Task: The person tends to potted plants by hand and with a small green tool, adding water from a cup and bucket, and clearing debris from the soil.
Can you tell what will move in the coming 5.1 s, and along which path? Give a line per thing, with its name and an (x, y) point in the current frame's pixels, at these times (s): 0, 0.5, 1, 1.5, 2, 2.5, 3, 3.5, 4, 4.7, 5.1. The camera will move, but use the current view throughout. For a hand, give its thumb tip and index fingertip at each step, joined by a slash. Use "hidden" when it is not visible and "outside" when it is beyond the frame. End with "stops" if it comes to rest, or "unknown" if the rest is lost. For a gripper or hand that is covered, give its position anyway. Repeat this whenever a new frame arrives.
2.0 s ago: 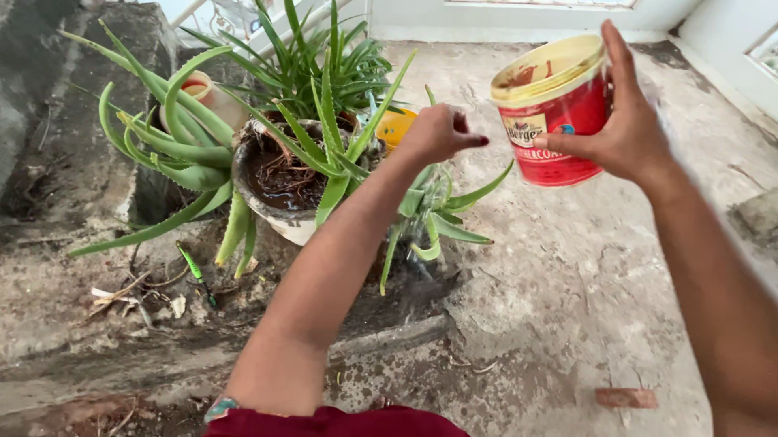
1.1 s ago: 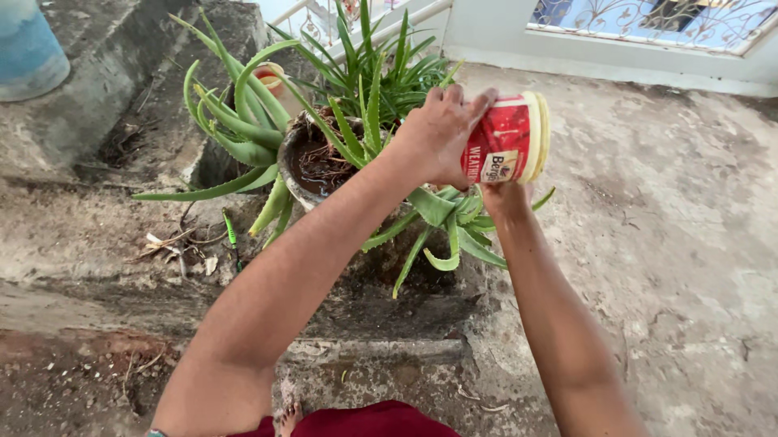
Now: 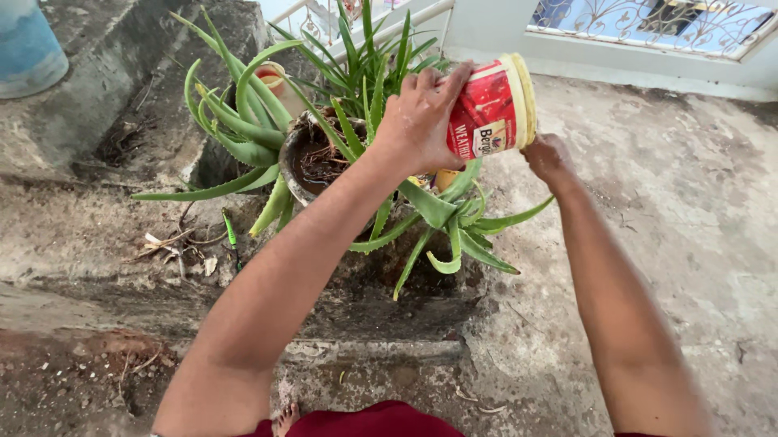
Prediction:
small red paint bucket with cream rim: (490, 109) (392, 73) (72, 97) outside outside outside (93, 175) (94, 189) stops
left hand: (456, 166)/(465, 59) (382, 160)/(334, 9) (129, 183)/(21, 42) (46, 82)/outside outside (98, 39)/outside (121, 211)/(74, 181) (116, 234)/(52, 208) (149, 165)/(146, 152) (135, 186)/(136, 183) (153, 199)/(159, 206)
right hand: (525, 135)/(525, 157) (473, 119)/(474, 117) (260, 80)/(269, 121) outside/(183, 11) (190, 15)/(199, 30) outside/(264, 8) (228, 71)/(244, 76) (221, 99)/(228, 96) (219, 117)/(215, 102) (149, 185)/(145, 170) (142, 185)/(132, 174)

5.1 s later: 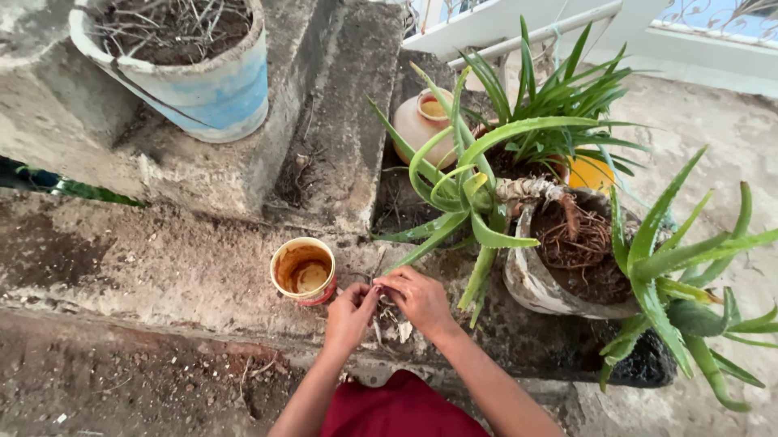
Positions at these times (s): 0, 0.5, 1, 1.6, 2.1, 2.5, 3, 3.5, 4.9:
left hand: (374, 291)/(373, 295) (379, 288)/(376, 277) (389, 306)/(400, 291) (389, 302)/(404, 285) (386, 295)/(393, 282) (408, 310)/(414, 301) (448, 305)/(449, 312) (460, 303)/(458, 312) (471, 312)/(466, 311)
right hand: (386, 290)/(377, 279) (388, 288)/(386, 273) (405, 302)/(400, 310) (409, 303)/(406, 297) (410, 308)/(407, 302) (482, 324)/(474, 324) (474, 321)/(471, 313) (462, 316)/(472, 308) (482, 323)/(484, 319)

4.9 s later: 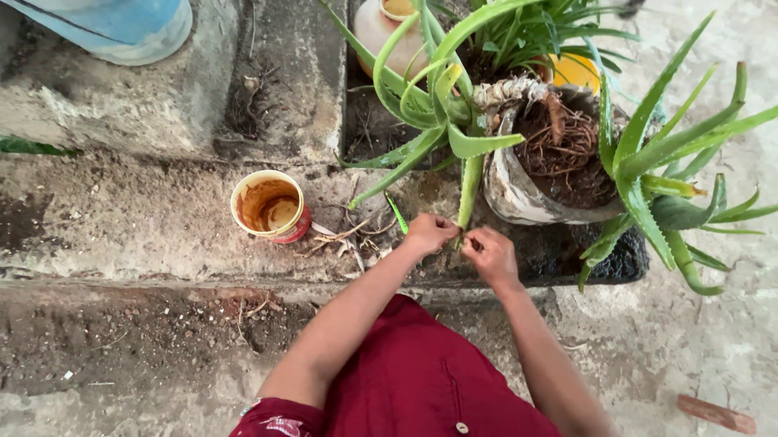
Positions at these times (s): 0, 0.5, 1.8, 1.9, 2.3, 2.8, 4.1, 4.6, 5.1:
left hand: (456, 231)/(451, 231) (451, 227)/(451, 233) (447, 241)/(451, 239) (447, 236)/(450, 234) (458, 234)/(456, 242) (455, 243)/(454, 247) (405, 9)/outside outside outside
right hand: (467, 241)/(470, 237) (464, 232)/(457, 237) (462, 243)/(456, 245) (461, 243)/(456, 245) (463, 247)/(462, 243) (465, 263)/(459, 259) (518, 115)/(512, 101) outside outside

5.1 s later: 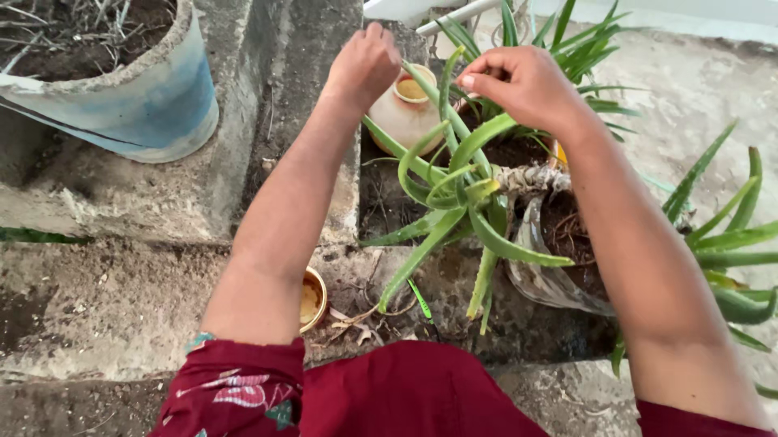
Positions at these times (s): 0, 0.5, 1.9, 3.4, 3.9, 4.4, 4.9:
left hand: (387, 55)/(381, 57) (388, 67)/(386, 70) (406, 91)/(413, 85) (410, 70)/(420, 88) (453, 77)/(457, 55) (461, 88)/(464, 90) (455, 96)/(460, 64)
right hand: (467, 82)/(466, 82) (449, 87)/(451, 86) (419, 94)/(410, 78) (480, 32)/(472, 24) (470, 64)/(472, 76) (484, 83)/(487, 100) (635, 39)/(632, 31)

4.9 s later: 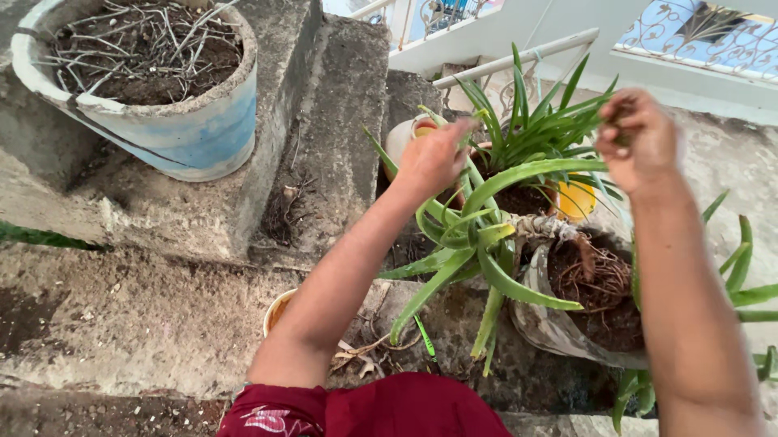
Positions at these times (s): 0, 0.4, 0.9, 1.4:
left hand: (465, 149)/(471, 122) (533, 188)/(531, 181) (671, 272)/(679, 253) (747, 356)/(760, 335)
right hand: (623, 115)/(620, 109) (653, 137)/(642, 149) (672, 320)/(679, 288) (731, 349)/(742, 331)

